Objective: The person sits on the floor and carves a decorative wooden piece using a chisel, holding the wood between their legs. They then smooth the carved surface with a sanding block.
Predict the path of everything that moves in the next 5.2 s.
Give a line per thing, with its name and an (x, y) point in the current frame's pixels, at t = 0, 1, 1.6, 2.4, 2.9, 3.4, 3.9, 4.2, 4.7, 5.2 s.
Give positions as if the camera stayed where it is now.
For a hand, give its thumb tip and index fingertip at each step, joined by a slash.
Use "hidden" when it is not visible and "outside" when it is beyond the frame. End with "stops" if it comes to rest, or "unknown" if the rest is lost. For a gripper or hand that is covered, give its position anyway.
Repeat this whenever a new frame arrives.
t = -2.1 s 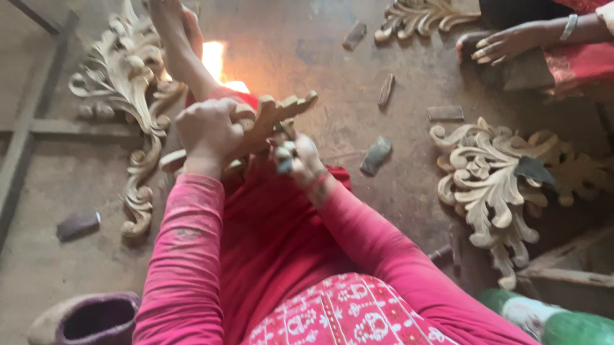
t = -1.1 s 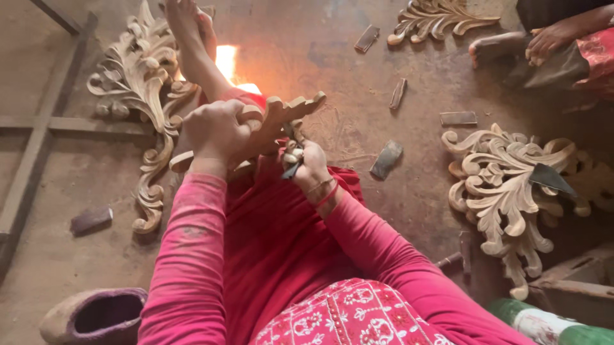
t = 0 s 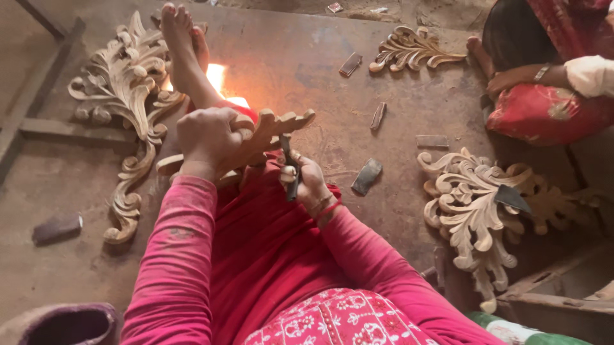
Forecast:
brown carved wooden leaf ornament: (252, 144) (255, 152) (252, 148) (267, 144) (260, 133) (268, 140) (249, 145) (251, 148) (253, 133) (254, 127)
narrow folded dark sandpaper strip: (290, 168) (294, 171) (298, 175) (264, 162) (232, 174) (248, 178) (263, 182) (264, 153) (246, 129) (268, 147)
left hand: (245, 127)/(235, 125) (249, 140)/(235, 139) (228, 158)/(216, 152) (243, 188)/(231, 154) (220, 185)/(212, 190) (216, 182)/(208, 187) (191, 179)/(182, 179) (214, 179)/(193, 167) (233, 169)/(227, 166) (226, 157)/(220, 153)
right hand: (296, 153)/(288, 153) (293, 142)/(288, 144) (295, 140)/(289, 143) (267, 169)/(263, 159) (237, 177)/(236, 170) (233, 173)/(234, 170) (265, 183)/(266, 173) (264, 162)/(261, 143) (258, 143)/(249, 131) (265, 158)/(257, 149)

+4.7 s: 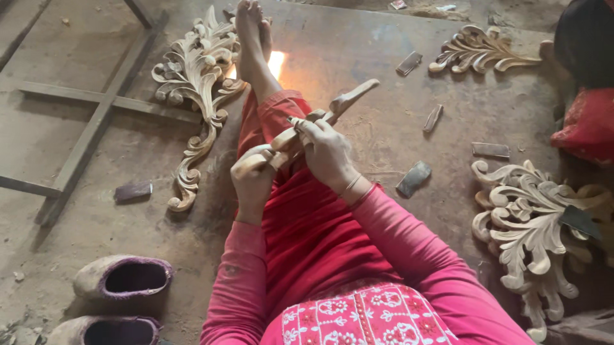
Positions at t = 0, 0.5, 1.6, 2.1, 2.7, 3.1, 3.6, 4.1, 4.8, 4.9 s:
brown carved wooden leaf ornament: (302, 129) (304, 123) (299, 137) (308, 138) (314, 145) (310, 149) (301, 137) (282, 140) (268, 148) (270, 154)
narrow folded dark sandpaper strip: (296, 125) (316, 143) (329, 141) (326, 139) (357, 130) (342, 134) (347, 143) (309, 143) (355, 171) (385, 173)
left hand: (280, 162)/(275, 158) (275, 150)/(270, 145) (274, 147)/(263, 147) (292, 156)/(282, 165) (287, 162)/(276, 167) (289, 168)/(279, 157) (271, 147)/(267, 139) (240, 138)/(236, 132) (217, 163)/(220, 163) (216, 175)/(225, 169)
right hand: (305, 139)/(298, 127) (310, 154)/(304, 145) (324, 144)/(328, 131) (322, 150)/(321, 146) (350, 131)/(346, 120) (337, 143)/(333, 130) (340, 143)/(346, 133) (313, 153)/(309, 144) (342, 184)/(345, 166) (372, 181)/(378, 165)

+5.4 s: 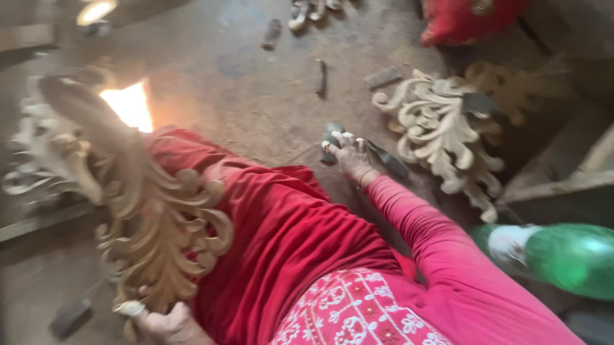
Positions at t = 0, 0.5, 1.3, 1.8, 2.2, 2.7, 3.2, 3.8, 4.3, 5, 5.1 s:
brown carved wooden leaf ornament: (158, 220) (188, 211) (228, 162) (254, 150) (257, 138) stops
gray-green sandpaper piece: (333, 142) (355, 147) (340, 78) (289, 127) (274, 116) (262, 108) (269, 107) (265, 100) (269, 123) (230, 124) (236, 123)
left hand: (143, 285)/(130, 283) (131, 296)/(147, 273) (182, 198)/(192, 190) (227, 190)/(236, 191) (271, 189)/(270, 190) (279, 154)/(259, 136) (279, 153)/(259, 134) (279, 153)/(258, 136) (265, 147)/(253, 138) (231, 121)/(226, 122) (236, 120)/(228, 121)
right hand: (339, 156)/(327, 143) (348, 149)/(351, 144) (333, 74)/(327, 65) (273, 110)/(277, 103) (266, 119)/(268, 110) (259, 114)/(260, 109) (259, 110)/(262, 104) (257, 105)/(260, 98) (263, 129)/(263, 119) (248, 118)/(247, 99) (249, 119)/(248, 99)

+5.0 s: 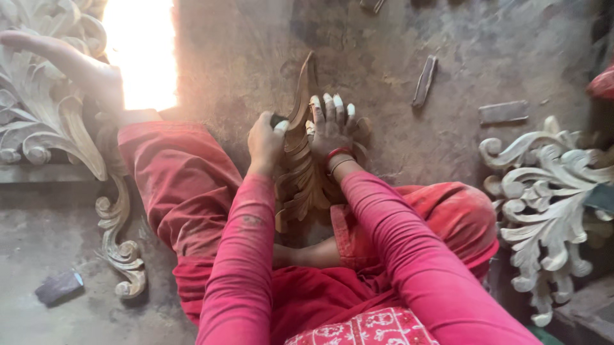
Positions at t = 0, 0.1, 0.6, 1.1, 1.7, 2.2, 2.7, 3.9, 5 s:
gray-green sandpaper piece: (278, 121) (285, 120) (291, 122) (294, 121) (301, 122) (294, 150) hidden (289, 165) (338, 122)
left hand: (287, 122)/(278, 120) (291, 121)/(280, 118) (297, 122)/(291, 119) (299, 121)/(293, 116) (299, 118)/(295, 115) (298, 150)/(291, 145) (307, 145)/(301, 143) (286, 144)/(286, 145) (331, 169)/(307, 140)
right hand: (308, 124)/(315, 99) (309, 125)/(316, 100) (310, 126)/(318, 100) (311, 127)/(319, 101) (311, 129)/(320, 105) (330, 124)/(341, 101) (328, 124)/(340, 99) (324, 125)/(325, 111) (334, 127)/(334, 117)

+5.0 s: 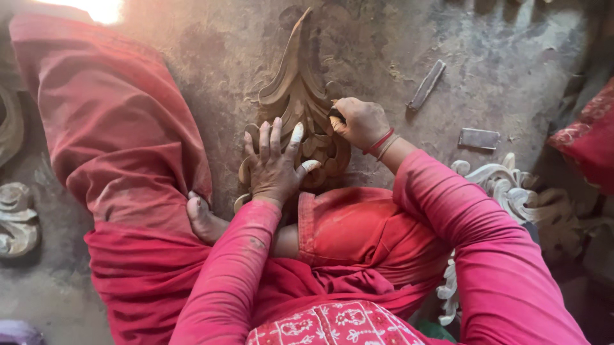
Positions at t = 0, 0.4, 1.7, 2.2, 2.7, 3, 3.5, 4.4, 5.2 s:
gray-green sandpaper piece: (336, 113) (337, 111) (319, 106) (335, 114) (337, 81) (338, 62) (334, 118) (349, 113) (323, 101)
left hand: (317, 162)/(298, 125) (315, 156)/(298, 123) (317, 153)/(299, 118) (319, 152)/(296, 117) (321, 154)/(300, 117) (320, 154)/(299, 118) (318, 157)/(282, 117) (311, 150)/(269, 116) (299, 124)/(268, 103)
right hand: (330, 118)/(332, 107) (328, 115)/(332, 109) (310, 108)/(319, 104) (329, 109)/(342, 107) (335, 73)/(345, 69) (334, 66)/(346, 61) (325, 118)/(335, 109) (345, 123)/(354, 110) (323, 109)/(332, 103)

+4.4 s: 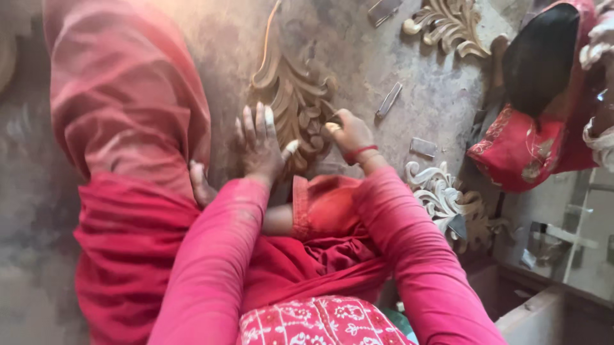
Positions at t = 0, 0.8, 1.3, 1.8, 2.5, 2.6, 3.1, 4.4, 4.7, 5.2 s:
gray-green sandpaper piece: (331, 117) (310, 106) (321, 107) (330, 105) (310, 95) (317, 97) (338, 111) (330, 105) (335, 113) (318, 100)
left hand: (298, 142)/(267, 106) (291, 118)/(268, 95) (297, 118)/(274, 95) (291, 118)/(269, 95) (293, 117)/(274, 94) (294, 116)/(274, 93) (290, 111)/(266, 91) (320, 134)/(304, 93) stops
right hand: (328, 124)/(335, 115) (310, 112)/(317, 109) (313, 107)/(320, 103) (324, 109)/(329, 101) (314, 102)/(315, 94) (316, 103)/(317, 94) (330, 109)/(336, 102) (323, 101)/(331, 93) (324, 100)/(330, 95) (320, 106)/(322, 100)

